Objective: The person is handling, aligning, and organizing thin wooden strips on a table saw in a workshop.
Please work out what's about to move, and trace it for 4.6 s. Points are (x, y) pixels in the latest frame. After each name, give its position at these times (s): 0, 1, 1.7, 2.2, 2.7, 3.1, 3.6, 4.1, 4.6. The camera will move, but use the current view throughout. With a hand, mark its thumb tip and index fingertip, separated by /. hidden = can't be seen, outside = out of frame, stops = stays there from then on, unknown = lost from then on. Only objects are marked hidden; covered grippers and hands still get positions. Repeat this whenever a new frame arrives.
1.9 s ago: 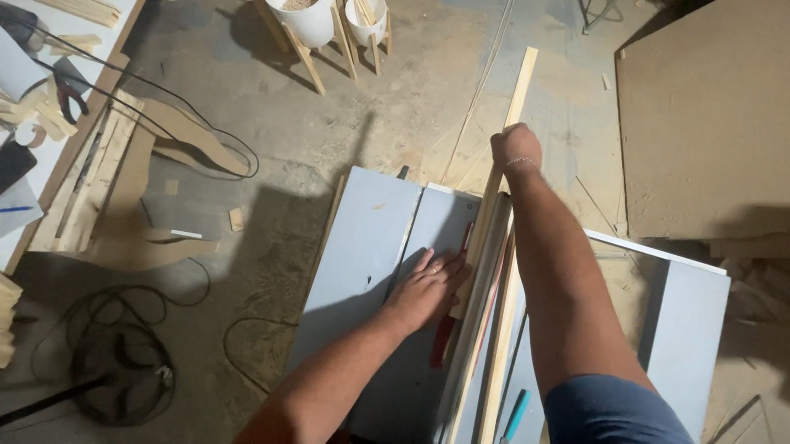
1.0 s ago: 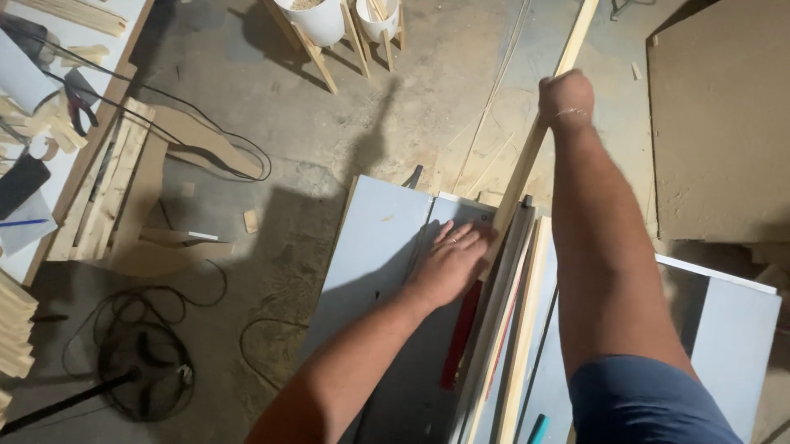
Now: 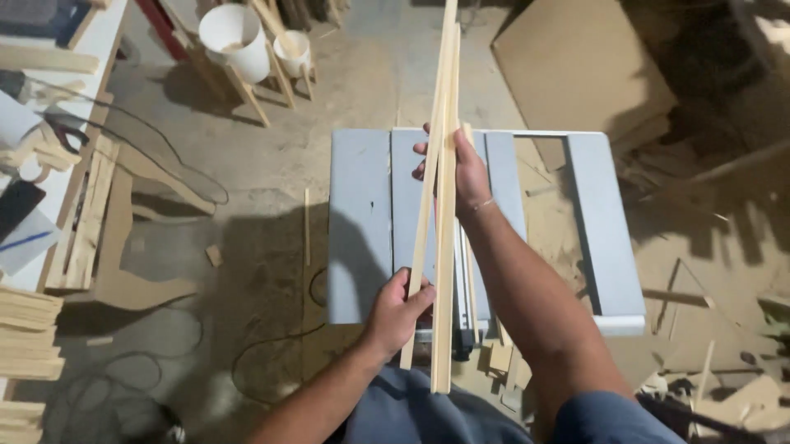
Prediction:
grooved wooden strip: (447, 210) (529, 260) (492, 214) (503, 234) (511, 220) (388, 251) (264, 349) outside (74, 394)
thin wooden offcut: (427, 185) (444, 249) (482, 220) (475, 225) (481, 196) hidden hidden hidden hidden
pine wooden strip: (484, 253) (484, 253) (484, 253) (481, 233) (474, 246) (395, 319) outside outside (85, 406)
left hand: (431, 289)/(428, 289) (447, 308)/(424, 328) (492, 276)/(479, 250) (490, 268)/(486, 262) (489, 229)/(479, 215) (404, 324)/(414, 295) outside outside (49, 429)/(88, 409)
right hand: (458, 132)/(426, 127) (532, 307)/(521, 300) (496, 273)/(507, 247) (504, 271)/(504, 251) (516, 269)/(507, 249) (495, 275)/(488, 243) unknown

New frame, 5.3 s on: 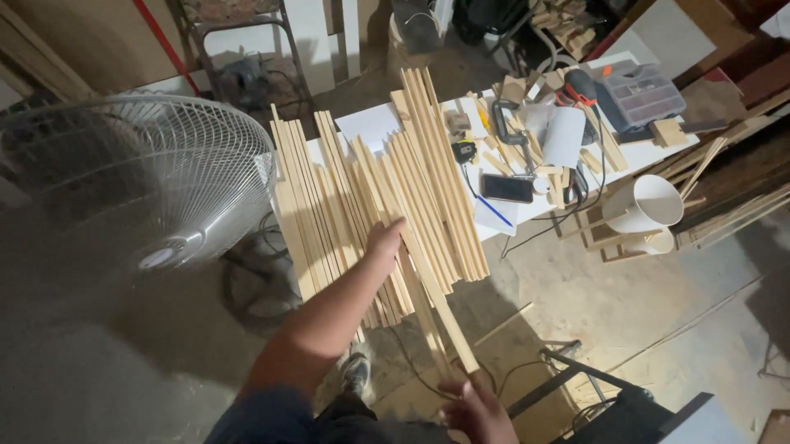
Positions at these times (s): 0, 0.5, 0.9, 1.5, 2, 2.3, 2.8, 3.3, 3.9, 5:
grooved wooden strip: (420, 259) (403, 243) (404, 241) (388, 231) (391, 233) (387, 227) (384, 226) (393, 222) stops
pine wooden strip: (407, 274) (396, 248) (394, 244) (381, 234) (383, 234) (380, 230) (377, 229) (384, 225) (384, 225) hidden
long wooden strip: hidden hidden hidden hidden hidden hidden hidden hidden (328, 257) (505, 375)
left hand: (405, 217)/(382, 224) (400, 204)/(377, 213) (394, 205)/(380, 217) (415, 336)/(412, 354) (422, 344)/(419, 339) (410, 319)/(416, 332) (410, 320)/(415, 335) (418, 326)/(422, 342) (361, 352)/(352, 374) (532, 367)/(531, 353)
right hand: (475, 381)/(452, 371) (450, 329)/(447, 347) (453, 327)/(446, 324) (425, 324)/(417, 336) (435, 326)/(430, 337) (425, 323)/(423, 333) (423, 316)/(425, 315) (446, 331)/(442, 339) (383, 319)/(380, 324) outside

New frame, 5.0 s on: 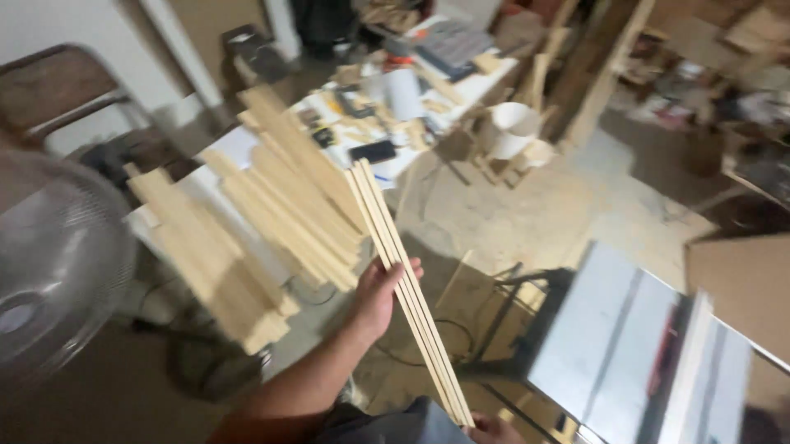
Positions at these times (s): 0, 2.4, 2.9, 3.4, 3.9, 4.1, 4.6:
long wooden strip: (413, 294) outside outside outside outside outside outside
plain wooden strip: (405, 296) (642, 332) stops
left hand: (402, 263)/(407, 257) outside/(663, 432) outside/(671, 416) (665, 440)/(673, 400) (656, 433)/(673, 394) (654, 431)/(672, 391) (655, 424)/(673, 386)

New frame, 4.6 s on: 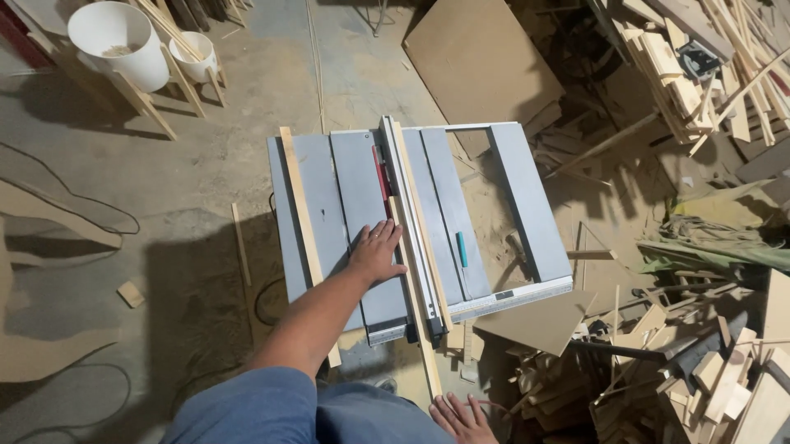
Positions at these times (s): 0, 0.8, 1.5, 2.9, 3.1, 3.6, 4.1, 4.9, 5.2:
long wooden strip: (415, 294) (412, 279) (405, 256) (396, 220) (395, 217) (397, 213) (400, 210) (398, 199) (398, 202)
left hand: (406, 270)/(400, 226) (402, 254)/(397, 211) (396, 232)/(393, 202) (394, 230)/(393, 202) (396, 235)/(395, 208) (402, 266)/(404, 237) (401, 323)/(410, 273) (418, 306)/(407, 260) (414, 305)/(408, 253)
right hand: outside/(429, 404) (434, 422)/(425, 386) (430, 400)/(420, 359) (417, 346)/(405, 312) (420, 338)/(405, 306) (413, 333)/(405, 295) (407, 318)/(404, 288) (414, 279)/(407, 267) (424, 237)/(429, 231)

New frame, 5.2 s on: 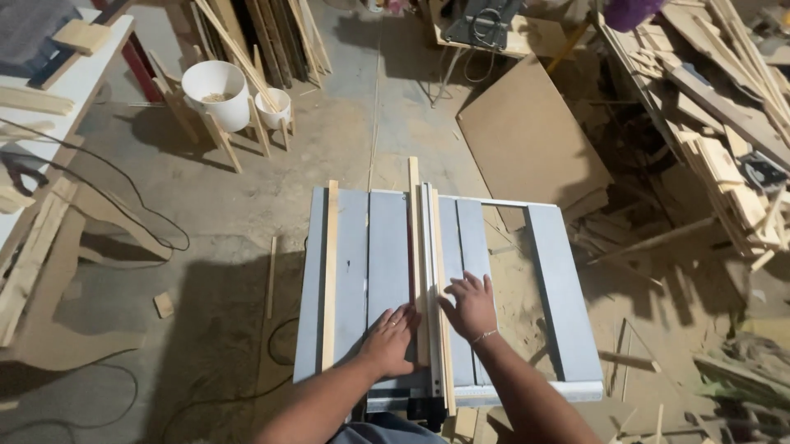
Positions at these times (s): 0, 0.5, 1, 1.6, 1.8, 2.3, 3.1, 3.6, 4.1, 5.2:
long wooden strip: (418, 259) (420, 243) (419, 231) (418, 221) (418, 216) (416, 209) (415, 194) (414, 187) (413, 174) (421, 131)
left hand: (415, 368)/(419, 312) (419, 351)/(420, 300) (420, 340)/(421, 293) (420, 311)/(420, 278) (421, 305)/(419, 274) (418, 293)/(417, 265) (415, 281)/(414, 255) (414, 272)/(406, 257) (415, 259)/(410, 239) (412, 183)/(399, 180)
right hand: (437, 299)/(444, 293) (425, 224)/(435, 210) (403, 189)/(421, 190) (413, 186)/(417, 191) (416, 184)/(417, 187) (407, 178)/(416, 173) (405, 166)/(414, 163) (406, 157)/(414, 155) (405, 148)/(413, 146) (423, 87)/(422, 86)

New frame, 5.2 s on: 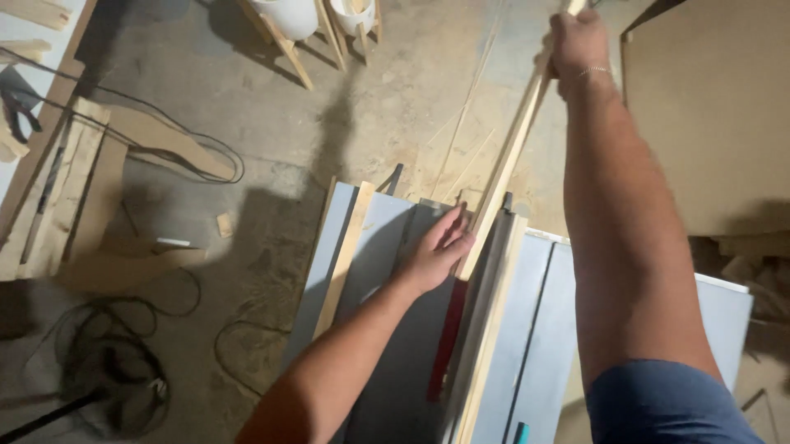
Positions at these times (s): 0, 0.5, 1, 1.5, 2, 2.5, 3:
long wooden strip: (521, 130) (543, 233) outside outside outside outside outside
plain wooden strip: (343, 264) (343, 264) (343, 264) (343, 264) (342, 269) (376, 339) outside
thin wooden offcut: hidden (506, 198) (474, 389) (480, 418) stops
left hand: (471, 236)/(460, 205) (479, 358)/(471, 366) outside outside (300, 406)/(279, 381) outside outside
right hand: (561, 24)/(559, 21) (517, 247)/(504, 246) outside outside outside outside outside

